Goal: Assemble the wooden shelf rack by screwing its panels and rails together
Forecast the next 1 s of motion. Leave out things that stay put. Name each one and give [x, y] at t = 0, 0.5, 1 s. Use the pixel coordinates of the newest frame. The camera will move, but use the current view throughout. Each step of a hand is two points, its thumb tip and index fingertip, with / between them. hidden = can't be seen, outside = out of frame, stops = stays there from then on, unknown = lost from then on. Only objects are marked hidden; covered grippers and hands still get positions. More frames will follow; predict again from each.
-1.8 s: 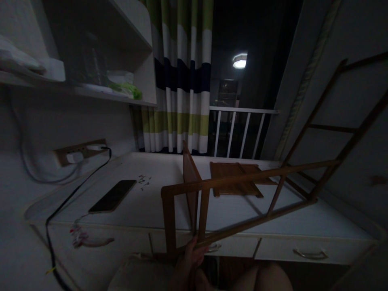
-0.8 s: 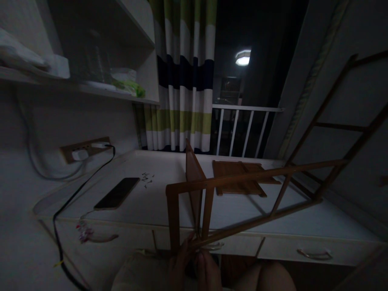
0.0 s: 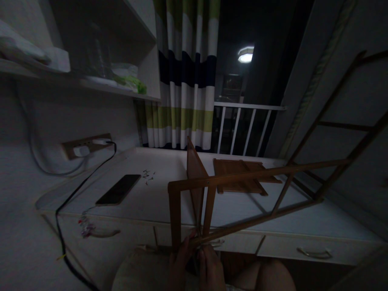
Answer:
left hand: [182, 238]/[189, 233] [188, 245]/[191, 237] [186, 244]/[190, 237]
right hand: [202, 253]/[193, 248] [202, 252]/[193, 256] [201, 254]/[194, 256]

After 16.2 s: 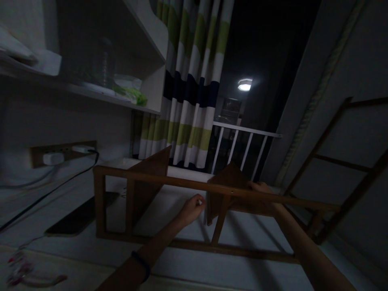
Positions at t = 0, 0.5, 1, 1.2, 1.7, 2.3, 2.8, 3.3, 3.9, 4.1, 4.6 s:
wooden shelf panel: [232, 188] [224, 185] [226, 185] [227, 184] [226, 183] [225, 181] [227, 181] stops
left hand: [203, 206]/[204, 205] [222, 215]/[218, 218] [231, 219]/[225, 220] [228, 220]/[224, 221] [217, 224]/[216, 230] [217, 231]/[212, 239] [240, 175]/[247, 173] [238, 177]/[244, 178] [236, 178]/[238, 169] [237, 179]/[237, 169] [238, 180]/[240, 174]
right hand: [246, 180]/[249, 189] [232, 177]/[233, 183] [230, 187]/[231, 187] [232, 189]/[229, 188] [223, 200]/[222, 201] [225, 205]/[225, 202] [224, 206]/[223, 194] [246, 224]/[239, 226] [239, 183]/[236, 179] [235, 182]/[237, 178] [240, 189]/[242, 188]

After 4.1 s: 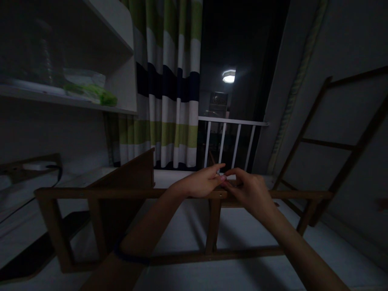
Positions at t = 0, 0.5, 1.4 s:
left hand: [225, 178]/[225, 166] [226, 179]/[229, 171] [216, 188]/[229, 193]
right hand: [224, 182]/[225, 177] [229, 190]/[231, 188] [219, 200]/[224, 203]

